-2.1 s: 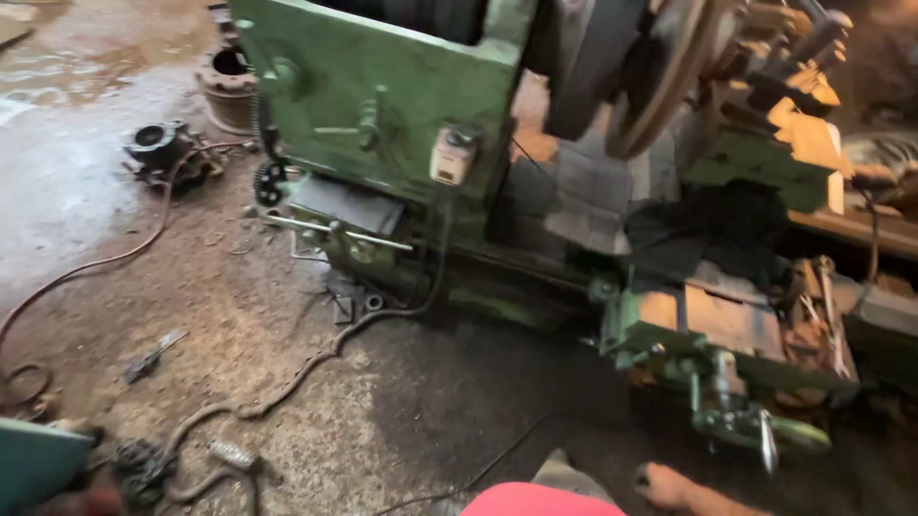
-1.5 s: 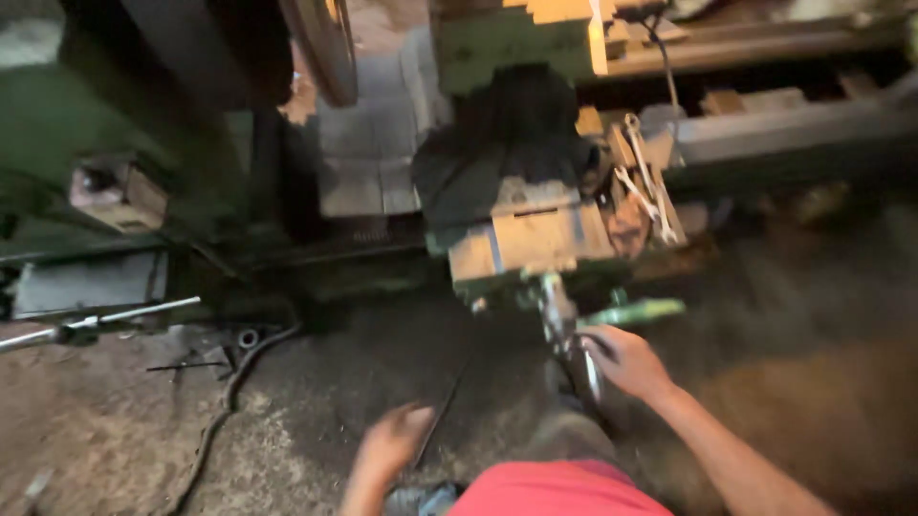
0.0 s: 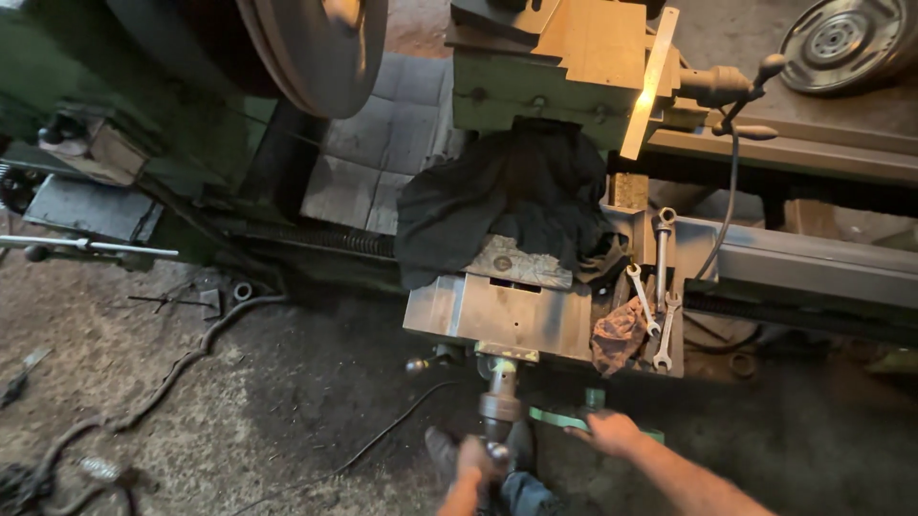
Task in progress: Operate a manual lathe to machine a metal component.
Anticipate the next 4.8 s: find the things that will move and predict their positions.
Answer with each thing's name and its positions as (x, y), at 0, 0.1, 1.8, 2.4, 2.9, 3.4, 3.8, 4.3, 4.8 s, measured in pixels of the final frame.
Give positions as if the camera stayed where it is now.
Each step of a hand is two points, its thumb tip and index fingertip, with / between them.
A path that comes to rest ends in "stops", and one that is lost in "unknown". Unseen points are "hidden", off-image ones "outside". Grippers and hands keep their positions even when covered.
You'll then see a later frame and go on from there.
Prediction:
steel ball crank handle: (492, 451) (507, 446) (499, 451) (507, 441) (491, 440) (498, 451) (508, 461) (492, 460) (496, 462)
left hand: (494, 443)/(489, 450) (540, 445)/(538, 465) (510, 467)/(498, 467) (562, 464)/(552, 454) (458, 443)/(447, 435) (515, 442)/(501, 448) (562, 479)/(553, 485) (455, 452)/(447, 459) (522, 464)/(519, 464)
right hand: (568, 433)/(580, 418) (567, 429)/(583, 419) (570, 415)/(570, 410) (553, 420)/(576, 412) (556, 427)/(558, 396) (564, 440)/(558, 419) (567, 437)/(574, 425) (560, 437)/(569, 425) (558, 437)/(569, 425)

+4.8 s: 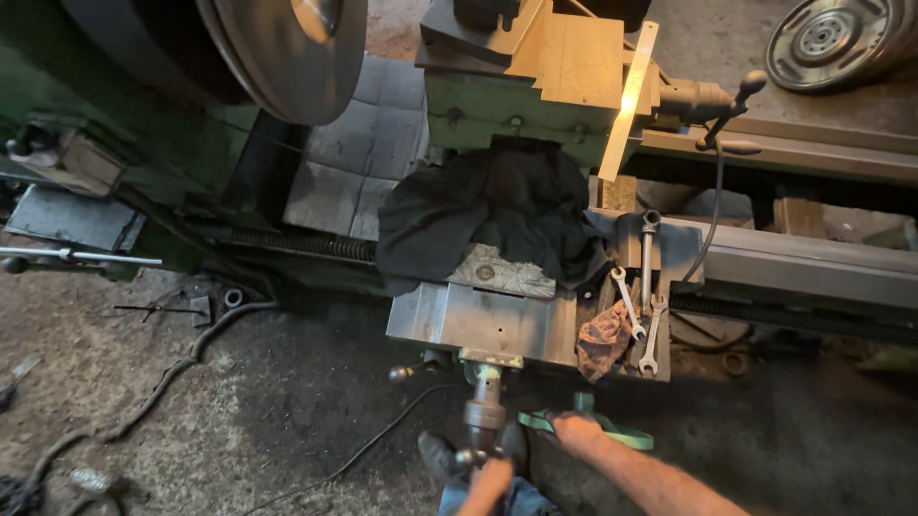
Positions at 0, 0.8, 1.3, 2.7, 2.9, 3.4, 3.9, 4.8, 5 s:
left hand: (509, 461)/(505, 461) (440, 453)/(432, 459) (541, 469)/(535, 478) (528, 473)/(521, 476) (483, 469)/(466, 470) (433, 444)/(429, 443) (519, 476)/(517, 468) (437, 452)/(425, 457) (435, 449)/(427, 449)

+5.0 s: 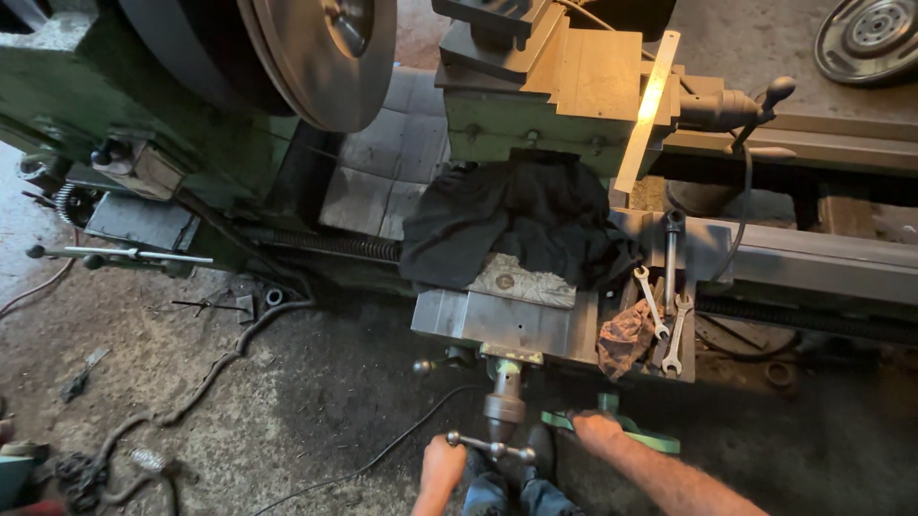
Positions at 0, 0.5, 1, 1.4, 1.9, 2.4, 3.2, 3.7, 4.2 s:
left hand: (458, 443)/(451, 444) (529, 465)/(526, 466) (479, 459)/(471, 465) (491, 458)/(486, 454) (542, 479)/(536, 495) (459, 442)/(453, 448) (506, 470)/(496, 478) (488, 446)/(481, 446) (561, 468)/(556, 486)

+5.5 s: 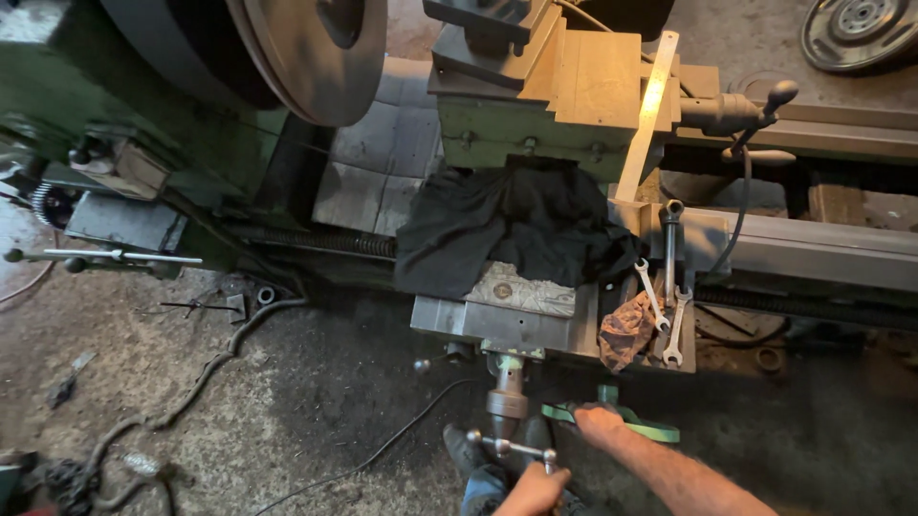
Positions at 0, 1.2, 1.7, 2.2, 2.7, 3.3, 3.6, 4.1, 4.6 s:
steel ball crank handle: (508, 446) (500, 453) (495, 448) (505, 446) (496, 445) (482, 462) (491, 447) (499, 453) (501, 459)
left hand: (562, 471)/(558, 491) (561, 477)/(556, 490) (460, 440)/(453, 447) (565, 472)/(557, 491) (477, 447)/(471, 449) (491, 481)/(484, 490) (464, 447)/(454, 448) (554, 495)/(541, 504) (561, 496)/(551, 505)

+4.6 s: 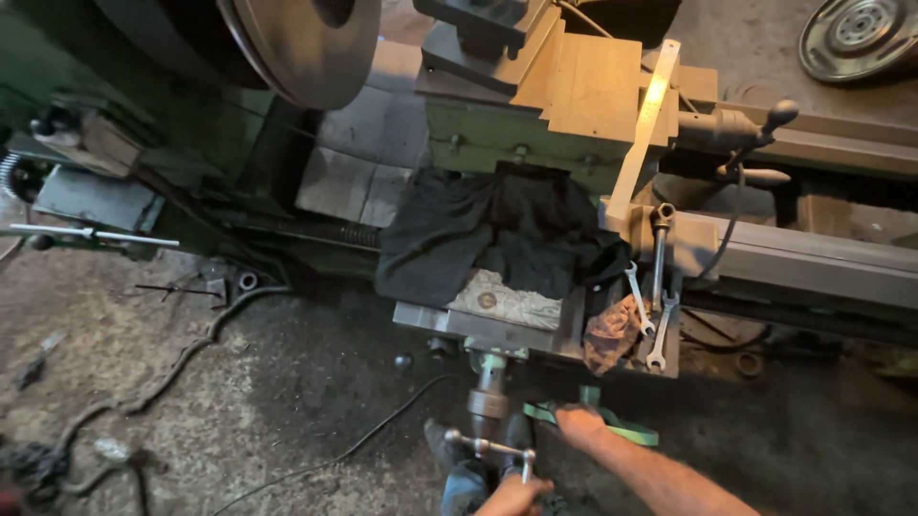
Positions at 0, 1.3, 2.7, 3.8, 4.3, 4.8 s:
left hand: (544, 483)/(535, 491) (463, 483)/(461, 485) (450, 459)/(446, 477) (509, 463)/(507, 462) (451, 452)/(446, 469) (547, 490)/(539, 500)

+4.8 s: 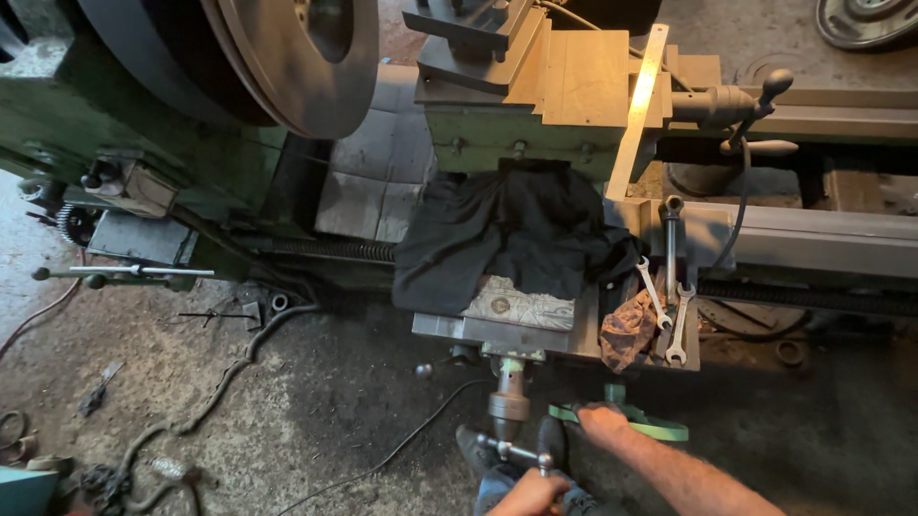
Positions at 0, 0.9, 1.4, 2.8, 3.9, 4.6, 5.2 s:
left hand: (569, 484)/(561, 494) (469, 461)/(470, 474) (572, 480)/(569, 490) (484, 432)/(484, 438) (483, 464)/(480, 471) (479, 454)/(480, 468) (537, 452)/(535, 453)

